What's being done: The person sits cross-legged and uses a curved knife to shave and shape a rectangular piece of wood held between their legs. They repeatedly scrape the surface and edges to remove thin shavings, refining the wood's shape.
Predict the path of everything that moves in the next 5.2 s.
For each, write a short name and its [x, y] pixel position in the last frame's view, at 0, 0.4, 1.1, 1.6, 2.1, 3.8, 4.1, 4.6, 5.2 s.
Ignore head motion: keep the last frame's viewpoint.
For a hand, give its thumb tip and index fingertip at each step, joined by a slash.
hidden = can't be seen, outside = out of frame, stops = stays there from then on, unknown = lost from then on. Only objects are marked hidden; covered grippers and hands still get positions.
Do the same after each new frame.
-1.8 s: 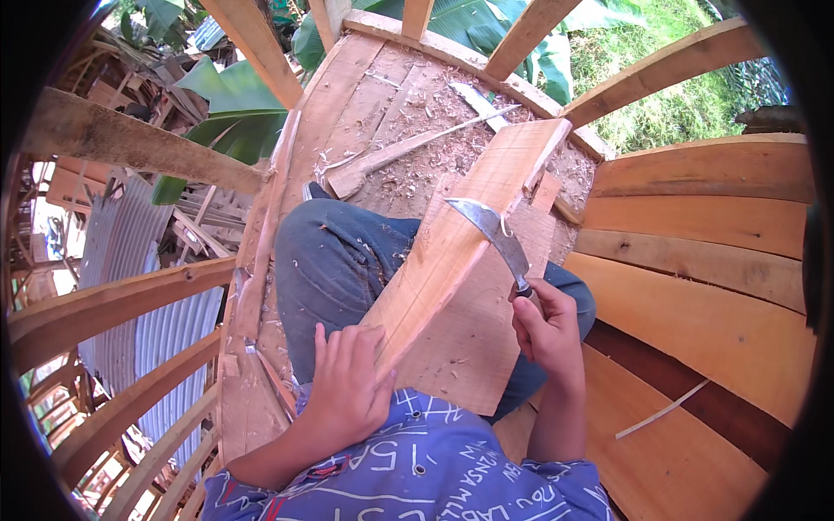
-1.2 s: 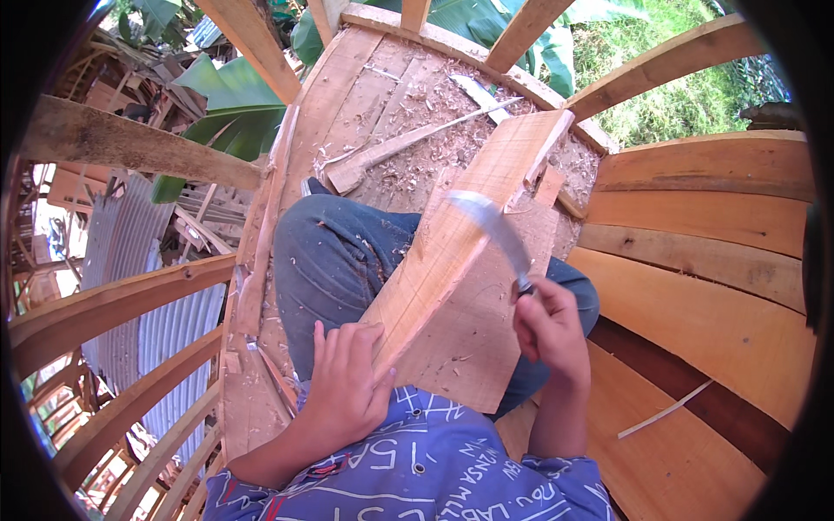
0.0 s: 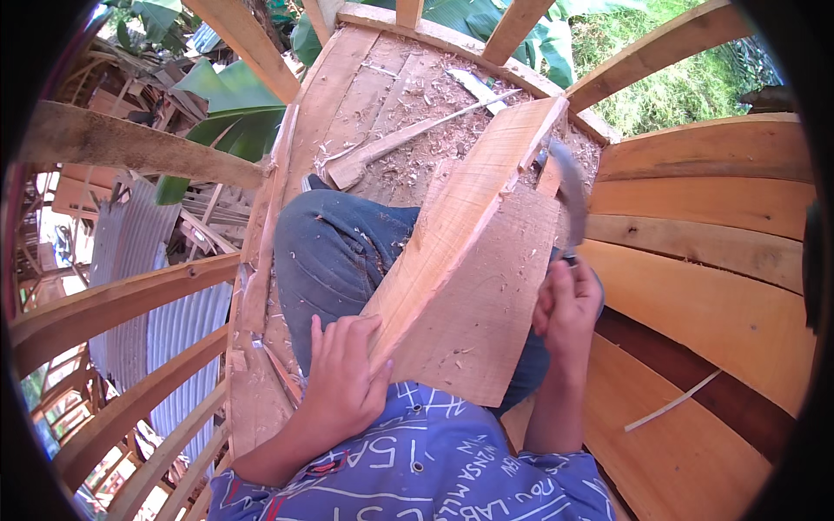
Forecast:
curved knife: [573, 202] [509, 224] [518, 217] [492, 245] [558, 212] [495, 264] [553, 224] [492, 268] [597, 234]
right hand: [564, 268]/[555, 274] [517, 291]/[508, 294] [530, 282]/[521, 280] [539, 287]/[525, 287] [561, 292]/[550, 282] [540, 300]/[532, 297] [545, 283]/[540, 277] [527, 320]/[516, 310] [579, 294]/[574, 290]

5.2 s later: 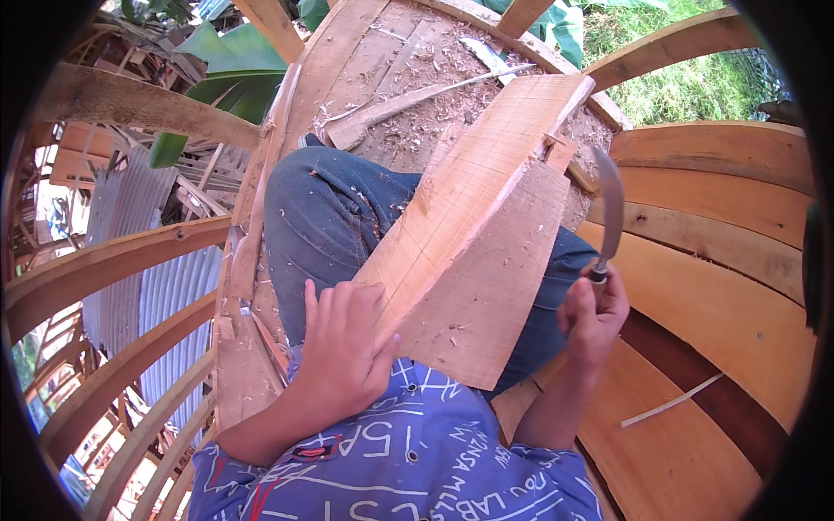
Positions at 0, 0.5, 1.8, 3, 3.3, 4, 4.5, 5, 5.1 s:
curved knife: [612, 215] [461, 265] [497, 272] [465, 291] [478, 275] [547, 207] [562, 231] [559, 214] [559, 218]
long rough-edged wooden plank: [460, 199] [461, 195] [464, 202] [463, 204] [460, 203] [455, 217] [459, 239] [447, 218] [443, 213]
left hand: [390, 337]/[379, 291] [381, 334]/[372, 287] [398, 351]/[390, 293] [404, 349]/[391, 292] [405, 346]/[394, 288] [409, 357]/[395, 295] [358, 334]/[334, 264] [332, 340]/[327, 322] [322, 337]/[313, 322]
right hand: [589, 277]/[584, 272] [472, 296]/[489, 292] [492, 287]/[538, 301] [466, 308]/[509, 321] [483, 287]/[532, 303] [478, 263]/[488, 238] [490, 275]/[497, 252] [511, 248]/[503, 227] [522, 254]/[500, 236]

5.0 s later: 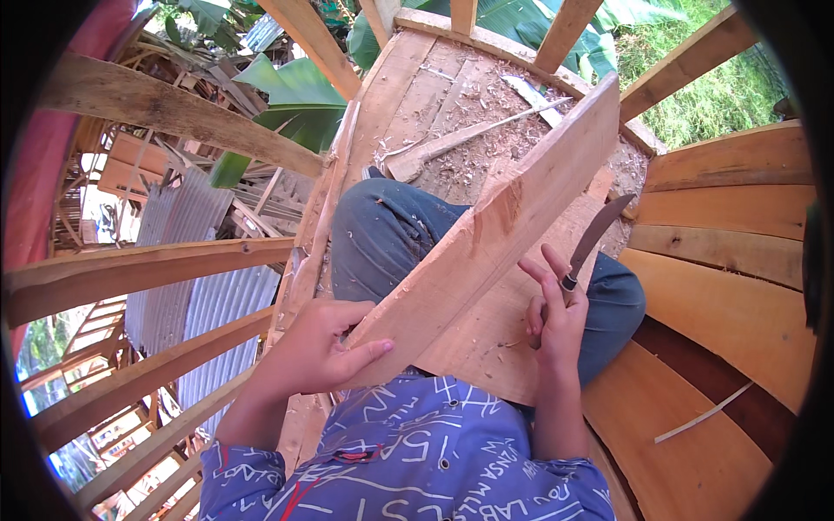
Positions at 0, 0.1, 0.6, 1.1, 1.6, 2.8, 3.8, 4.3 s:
curved knife: [593, 236] [593, 240] [516, 253] [517, 252] [485, 278] [541, 284] [562, 246] [548, 269]
long rough-edged wooden plank: [493, 241] [489, 237] [497, 237] [504, 235] [503, 241] [507, 250] [520, 246] [518, 250]
left hand: [388, 346]/[385, 331] [380, 344]/[371, 331] [374, 348]/[367, 331] [386, 354]/[374, 344] [385, 356]/[368, 352] [401, 368]/[405, 331] [383, 372]/[395, 336] [368, 370]/[382, 335]
right hand: [550, 269]/[544, 251] [561, 274]/[542, 259] [511, 290]/[511, 305] [524, 273]/[544, 288] [490, 297]/[520, 306] [540, 303]/[560, 322] [565, 265]/[588, 292] [554, 287]/[581, 308]

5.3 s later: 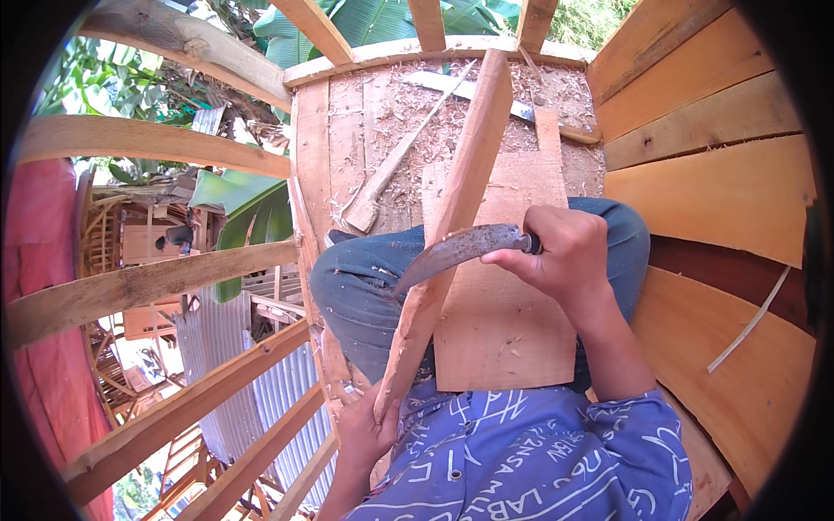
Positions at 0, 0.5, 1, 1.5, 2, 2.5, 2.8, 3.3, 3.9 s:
curved knife: [469, 245] [621, 78] [427, 251] [520, 83] [426, 255] [458, 82] [509, 145] [547, 202] [568, 277]
long rough-edged wooden plank: [453, 224] [484, 237] [426, 224] [433, 224] [420, 223] [406, 230] [417, 225] [466, 241] [490, 284]
left hand: [395, 402]/[387, 380] [403, 403]/[396, 381] [394, 398]/[385, 379] [396, 399]/[387, 381] [397, 397]/[386, 381] [401, 399]/[391, 384] [403, 398]/[392, 379] [394, 419]/[389, 380] [431, 427]/[426, 371]
right hand: [478, 260]/[543, 248] [599, 111]/[616, 154] [440, 265]/[498, 246] [525, 113]/[554, 149] [440, 271]/[493, 248] [463, 118]/[510, 141] [514, 164]/[546, 184] [543, 224]/[560, 242] [567, 291]/[591, 307]

